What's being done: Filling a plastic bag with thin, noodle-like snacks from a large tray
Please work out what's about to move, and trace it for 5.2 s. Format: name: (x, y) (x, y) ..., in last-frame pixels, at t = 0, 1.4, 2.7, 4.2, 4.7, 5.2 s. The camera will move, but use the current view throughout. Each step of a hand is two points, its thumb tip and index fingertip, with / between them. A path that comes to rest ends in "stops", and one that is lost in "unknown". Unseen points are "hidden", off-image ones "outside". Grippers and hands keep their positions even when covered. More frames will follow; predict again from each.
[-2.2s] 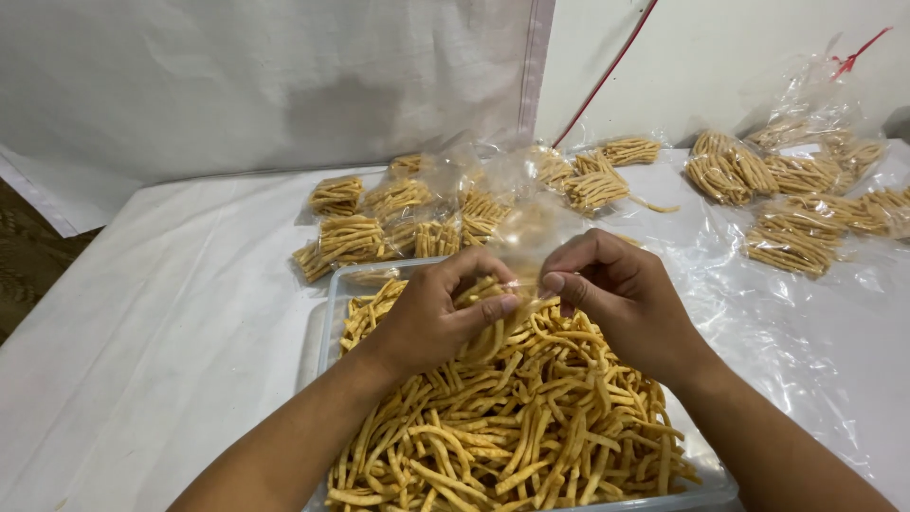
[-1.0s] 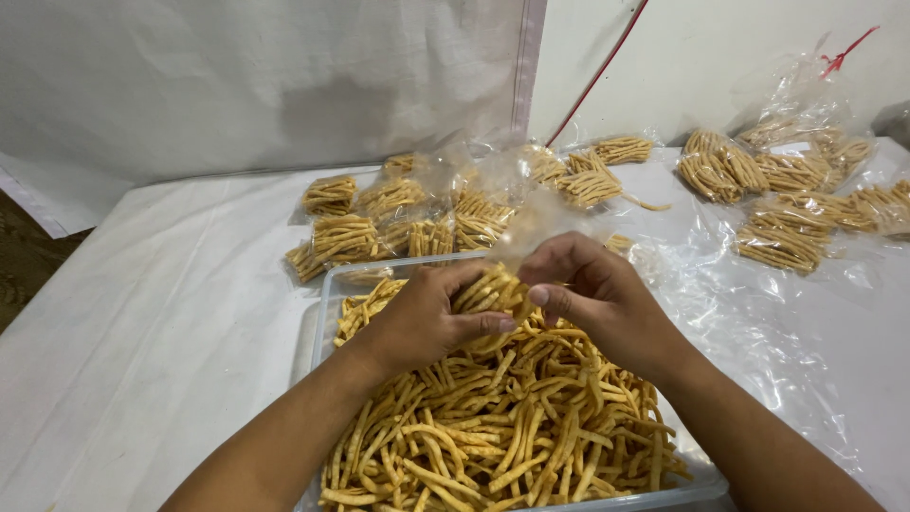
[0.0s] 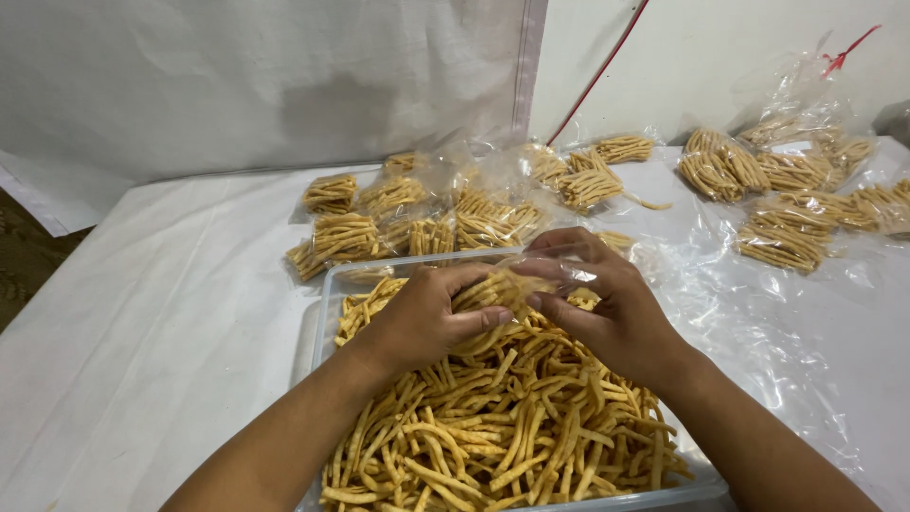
clear bag filled with snack sticks: (500, 294) (499, 295) (482, 296) (609, 175) (559, 216) (581, 220)
left hand: (508, 309)/(512, 277) (516, 302)/(514, 288) (490, 276)/(491, 237) (465, 277)/(459, 239) (461, 273)/(457, 240) (465, 272)/(463, 247)
right hand: (530, 297)/(511, 259) (583, 250)/(582, 287) (495, 271)/(502, 270) (644, 134)/(648, 144) (552, 207)/(558, 205) (620, 203)/(609, 194)

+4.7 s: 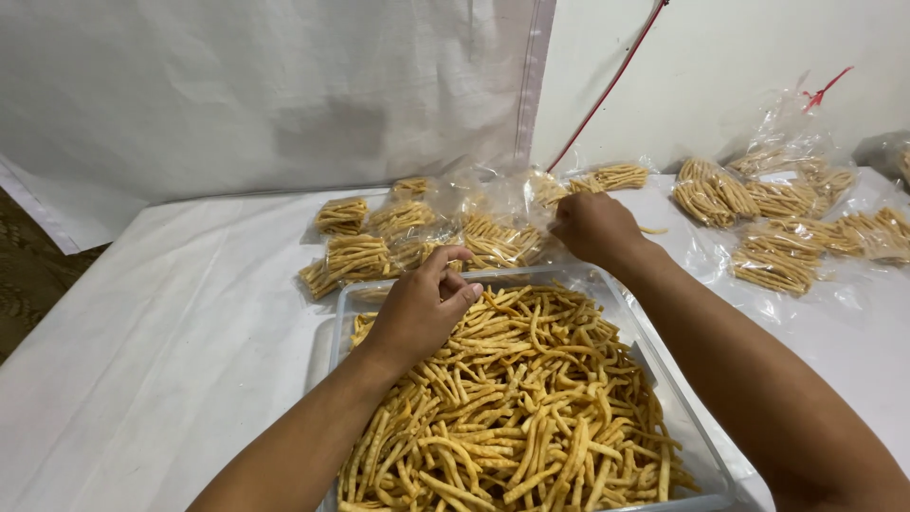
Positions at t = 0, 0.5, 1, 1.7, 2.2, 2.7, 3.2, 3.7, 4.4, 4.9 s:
clear bag filled with snack sticks: (563, 239) (590, 242) stops
clear plastic bag: hidden hidden hidden (527, 244) (505, 248) (524, 248) (535, 254) (539, 259) (533, 241) (528, 239)
left hand: (476, 292)/(471, 260) (479, 290)/(477, 268) (481, 300)/(481, 288) (506, 291)/(498, 277) (480, 270)/(483, 269) (494, 279)/(494, 278) (490, 277)/(486, 275) (495, 282)/(492, 278) (454, 250)/(456, 250) (444, 245)/(450, 263)
right hand: (557, 230)/(563, 228) (625, 227)/(614, 219) (680, 343)/(706, 342) (578, 252)/(561, 257) (544, 277)/(594, 175) (556, 266)/(581, 217) (561, 270)/(583, 247) (603, 245)/(603, 261) (627, 223)/(609, 238) (612, 236)/(604, 259)

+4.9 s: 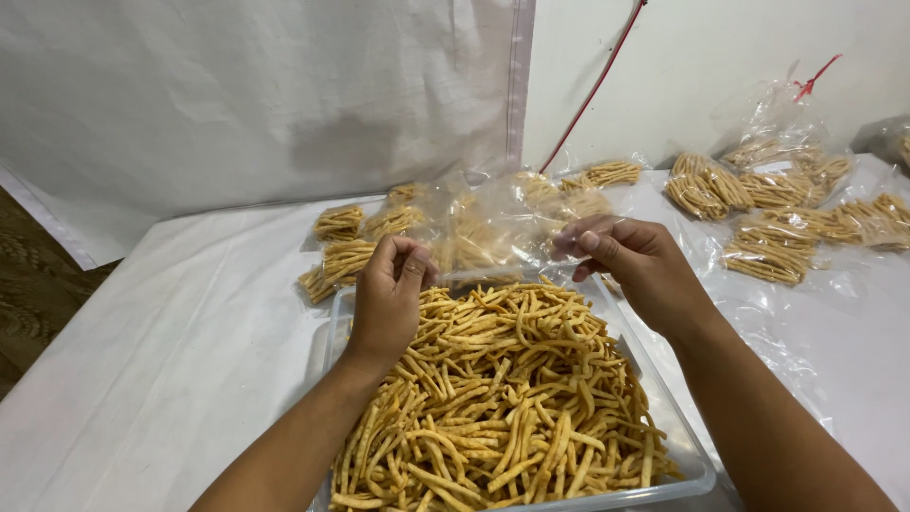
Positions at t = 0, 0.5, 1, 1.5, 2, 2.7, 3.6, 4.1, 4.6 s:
clear plastic bag: (500, 236) (500, 233) (501, 237) (494, 240) (499, 262) (491, 290) (486, 258) (484, 254) (490, 259)
thin yellow snack stick: hidden hidden hidden hidden hidden hidden hidden (502, 292) (515, 265)
left hand: (421, 245)/(428, 262) (428, 251)/(430, 271) (417, 244)/(426, 257) (414, 240)/(419, 247) (473, 282)/(445, 240) (487, 335)/(488, 264) (468, 311)/(452, 254) (456, 303)/(438, 247) (463, 310)/(453, 250)
right hand: (579, 230)/(574, 252) (612, 215)/(573, 199) (600, 226)/(569, 228) (574, 245)/(553, 229) (557, 268)/(535, 242) (538, 309)/(503, 280) (516, 361)/(502, 341) (512, 319)/(513, 314) (551, 267)/(524, 248)

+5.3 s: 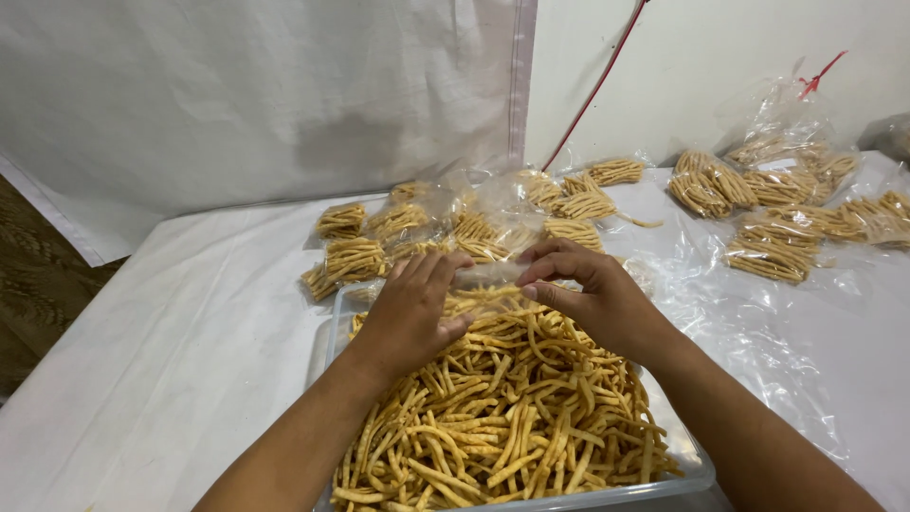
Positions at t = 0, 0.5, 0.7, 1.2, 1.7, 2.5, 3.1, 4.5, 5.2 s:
clear plastic bag: (489, 280) (492, 290) (492, 292) (493, 292) (499, 262) (486, 252) (489, 251) (500, 257) (499, 277)
thin yellow snack stick: hidden hidden hidden hidden hidden hidden hidden (537, 245) (498, 273)
left hand: (471, 321)/(471, 265) (474, 331)/(481, 273) (476, 331)/(480, 274) (472, 333)/(474, 281) (463, 296)/(461, 281) (444, 265)/(443, 271) (444, 265)/(441, 272) (448, 271)/(455, 273) (456, 276)/(463, 281)
right hand: (522, 291)/(518, 286) (523, 292)/(522, 286) (517, 291)/(516, 286) (557, 305)/(516, 267) (537, 264)/(543, 271) (516, 350)/(501, 334) (519, 323)/(517, 316) (572, 234)/(572, 223) (536, 264)/(539, 253)

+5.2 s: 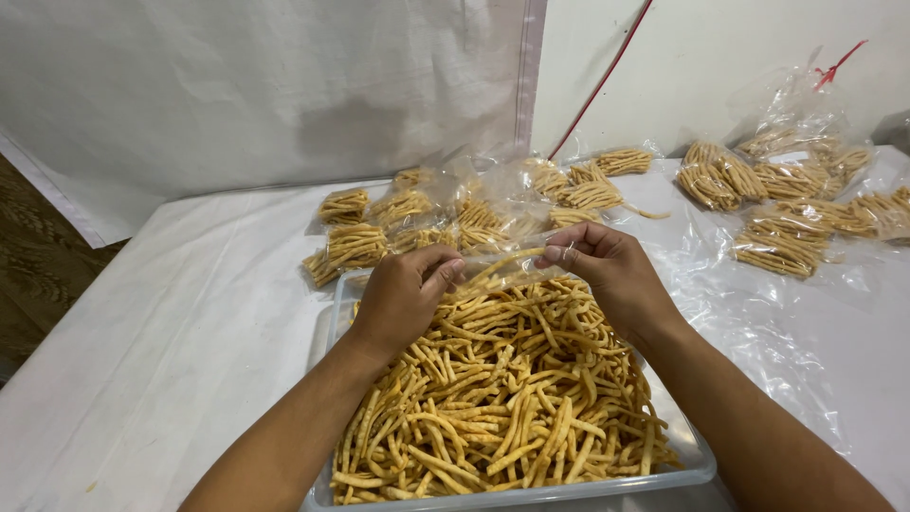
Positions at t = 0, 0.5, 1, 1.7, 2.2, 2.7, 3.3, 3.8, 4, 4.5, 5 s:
clear plastic bag: (505, 266) (500, 267) (497, 267) (499, 269) (497, 276) (492, 263) (491, 238) (490, 241) (493, 241) (476, 265) (469, 255)
thin yellow snack stick: (503, 262) (484, 270) (484, 274) hidden hidden hidden hidden hidden hidden hidden hidden
left hand: (461, 264)/(468, 270) (454, 256)/(463, 268) (452, 256)/(461, 266) (458, 266)/(461, 269) (460, 265)/(464, 271) (447, 253)/(453, 261) (438, 242)/(439, 250) (442, 241)/(445, 251) (447, 245)/(448, 253) (423, 256)/(428, 260) (412, 256)/(418, 263)
right hand: (542, 253)/(546, 242) (550, 283)/(511, 261) (524, 291)/(511, 266) (522, 290)/(529, 282) (516, 296)/(527, 300) (527, 270)/(531, 284) (575, 234)/(570, 236) (521, 322)/(502, 311) (521, 326)/(506, 312) (518, 334)/(518, 325) (508, 308)/(509, 307)

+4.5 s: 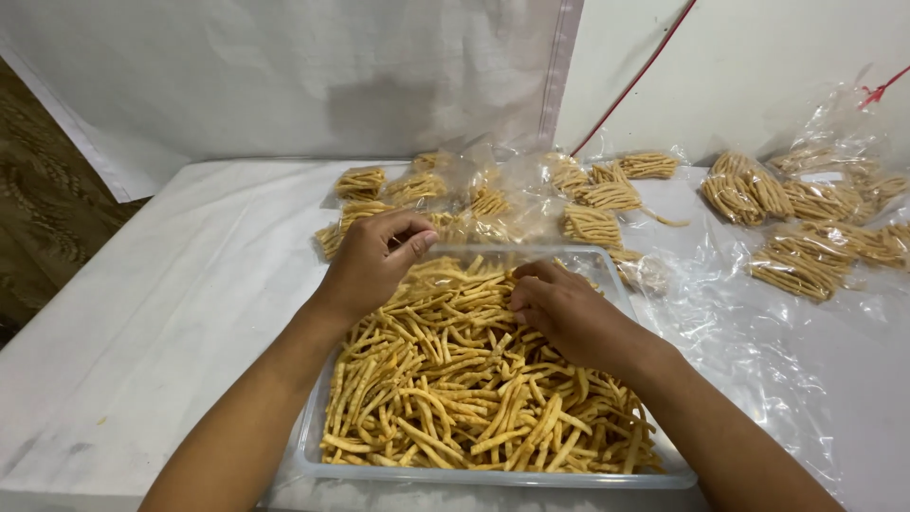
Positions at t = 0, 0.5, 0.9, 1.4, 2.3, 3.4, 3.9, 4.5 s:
clear plastic bag: (483, 249) (478, 239) (478, 240) (474, 247) (479, 270) (476, 280) (470, 271) (477, 280)
thin yellow snack stick: hidden hidden (595, 215) (545, 227) (484, 278) hidden hidden hidden
left hand: (432, 234)/(437, 239) (421, 233)/(426, 241) (420, 233)/(425, 241) (427, 242)/(432, 247) (440, 256)/(445, 260) (445, 262)/(455, 262) (427, 247)/(434, 255) (441, 260)/(449, 263)
right hand: (518, 322)/(519, 314) (510, 294)/(511, 293) (626, 210)/(620, 211) (586, 220)/(582, 212) (526, 274)/(520, 266) (514, 279)/(499, 277) (523, 289)/(487, 265) (504, 312)/(476, 285)

